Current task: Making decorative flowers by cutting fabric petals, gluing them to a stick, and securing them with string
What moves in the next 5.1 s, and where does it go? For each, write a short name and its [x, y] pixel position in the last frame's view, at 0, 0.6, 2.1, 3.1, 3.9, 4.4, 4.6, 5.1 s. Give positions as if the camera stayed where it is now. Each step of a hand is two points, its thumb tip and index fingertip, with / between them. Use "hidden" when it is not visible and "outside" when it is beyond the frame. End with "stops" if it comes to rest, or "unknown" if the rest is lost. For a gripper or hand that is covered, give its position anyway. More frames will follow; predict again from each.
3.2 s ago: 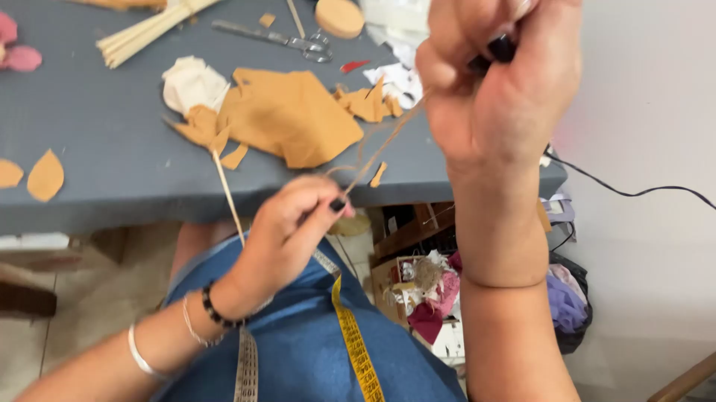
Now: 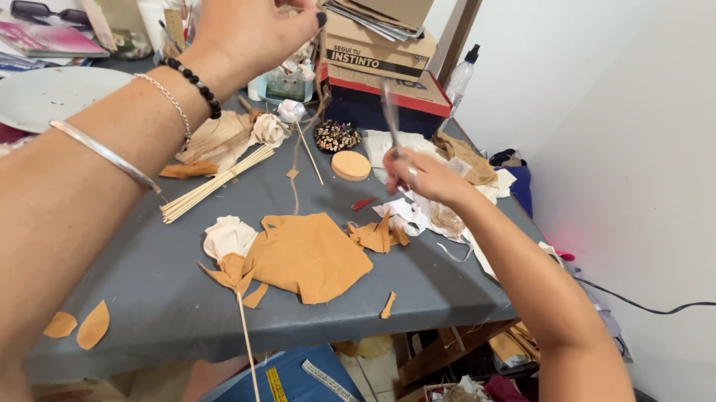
silver metal scissors: [393, 128] [352, 99] [382, 92] [328, 178] stops
folded length of jute twine: hidden [328, 64] [344, 81] [319, 85] [364, 139] [259, 325] [236, 345] [206, 401]
right hand: [387, 158]/[390, 177] [390, 107]/[367, 165] [432, 98]/[392, 147] [336, 111]/[328, 117] [368, 143]/[365, 144] [309, 313]/[302, 308] [308, 333]/[301, 328] [246, 371]/[238, 376]

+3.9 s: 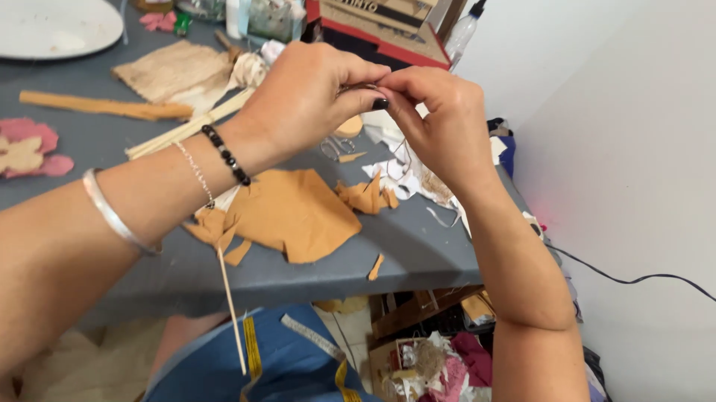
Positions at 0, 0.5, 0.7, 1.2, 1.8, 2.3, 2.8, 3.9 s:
cream fabric flower on a stick: [216, 234] [216, 234] [216, 234] [213, 224] [234, 251] [226, 244] [238, 239] [217, 249]
folded length of jute twine: [378, 88] [258, 286] [230, 306] [196, 360] [267, 272] [259, 267] [256, 261] [238, 270]
left hand: [382, 99]/[394, 80] [198, 300]/[221, 289] [130, 334]/[150, 322] [120, 384]/[130, 377] [225, 271]/[241, 280] [234, 268]/[230, 272] [233, 273]/[233, 276] [165, 250]/[175, 255]
right hand: [383, 93]/[379, 94] [312, 275]/[304, 270] [306, 294]/[298, 289] [238, 330]/[228, 334] [252, 364]/[241, 367] [252, 352]/[239, 348] [285, 264]/[277, 256] [267, 260]/[256, 260]

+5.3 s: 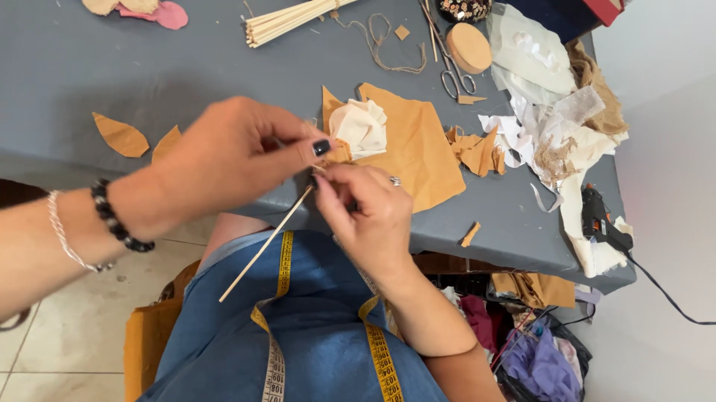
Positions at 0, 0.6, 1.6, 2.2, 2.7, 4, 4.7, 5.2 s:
folded length of jute twine: [318, 169] [339, 196] [291, 260] [399, 221] [382, 286] [446, 315] [447, 287] [442, 309]
left hand: [327, 149]/[302, 190] [312, 154]/[293, 194] [370, 143]/[374, 153] [317, 224]/[333, 201] [340, 291]/[347, 291] [413, 305]/[412, 300] [383, 299]/[399, 284] [364, 311]/[389, 295]
right hand: [301, 192]/[316, 187] [352, 220]/[351, 209] [359, 254]/[350, 228] [449, 227]/[438, 220] [457, 304]/[409, 267] [612, 338]/[488, 256] [662, 293]/[520, 233] [613, 346]/[505, 251]

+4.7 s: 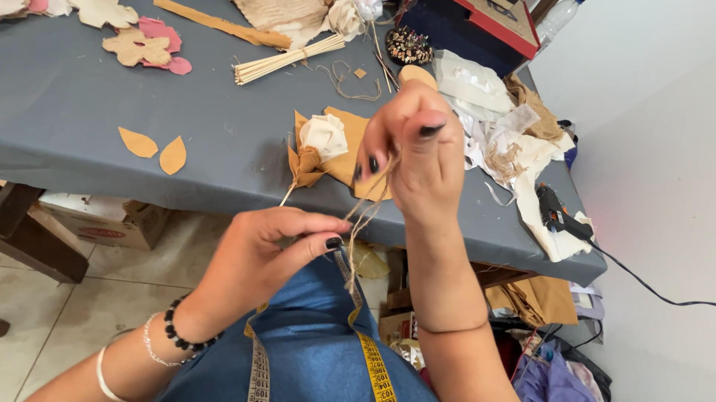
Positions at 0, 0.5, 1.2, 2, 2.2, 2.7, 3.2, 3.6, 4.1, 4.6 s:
silver metal scissors: [388, 73] [388, 73] [388, 73] [388, 73] [388, 73] [388, 73] [388, 73] [402, 98] [415, 83] [396, 86]
folded length of jute twine: [367, 201] [366, 218] [389, 218] [334, 263] [317, 274] [343, 175] [364, 95] [378, 41] [358, 22] [351, 2]
left hand: [335, 241]/[348, 229] [321, 252]/[340, 239] [365, 229]/[381, 238] [295, 274]/[303, 275] [208, 294]/[225, 287] [325, 311]/[333, 222] [407, 153]/[400, 130] [367, 40]/[372, 46] [350, 27]/[356, 31] [336, 6]/[346, 8]
right hand: [431, 118]/[398, 142] [412, 152]/[391, 156] [489, 181]/[441, 175] [354, 263]/[362, 247] [373, 270]/[378, 260] [350, 258]/[349, 262] [395, 138]/[401, 140] [414, 107]/[421, 97] [425, 104]/[434, 97] [431, 82]/[379, 128]

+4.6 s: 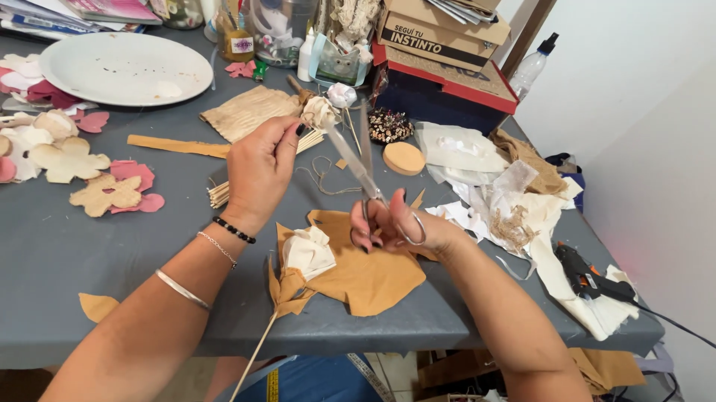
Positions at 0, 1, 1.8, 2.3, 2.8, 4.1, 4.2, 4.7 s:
silver metal scissors: [370, 186] [388, 157] [388, 200] [389, 195] [384, 196] [389, 168] [447, 136] [468, 141]
folded length of jute twine: [308, 121] [312, 123] outside [385, 61] [378, 53] [384, 69] [374, 65] [408, 158]
left hand: [293, 127]/[304, 127] [304, 124]/[321, 130] outside/[323, 31] [377, 73]/[378, 101] [370, 63]/[370, 92] [373, 80]/[383, 110] [363, 80]/[372, 107] [398, 157]/[402, 166]
right hand: [402, 188]/[360, 233] [408, 167]/[382, 205] [441, 218]/[397, 254] [447, 205]/[399, 250] [443, 209]/[399, 253] [426, 180]/[388, 222] [465, 151]/[427, 189] [408, 161]/[403, 146]

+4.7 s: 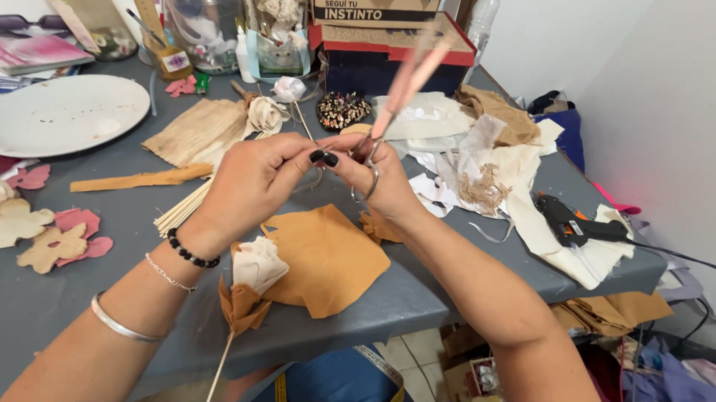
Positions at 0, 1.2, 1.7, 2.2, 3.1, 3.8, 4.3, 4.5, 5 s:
cream fabric flower on a stick: [243, 308] [243, 308] [243, 308] [243, 308] [253, 305] [284, 324] [250, 340] [241, 329] [227, 315]
silver metal scissors: [386, 115] [348, 161] stops
folded length of jute twine: [326, 147] hidden [248, 395] [265, 396] outside [235, 394] [277, 362] [262, 364] [208, 356]
left hand: [312, 149]/[322, 157] [244, 273]/[229, 306] outside unknown
right hand: [325, 151]/[321, 136] [270, 307]/[243, 254] [276, 377]/[276, 371] [295, 397]/[295, 390] outside outside outside [259, 394]/[277, 353] [217, 355]/[210, 357]

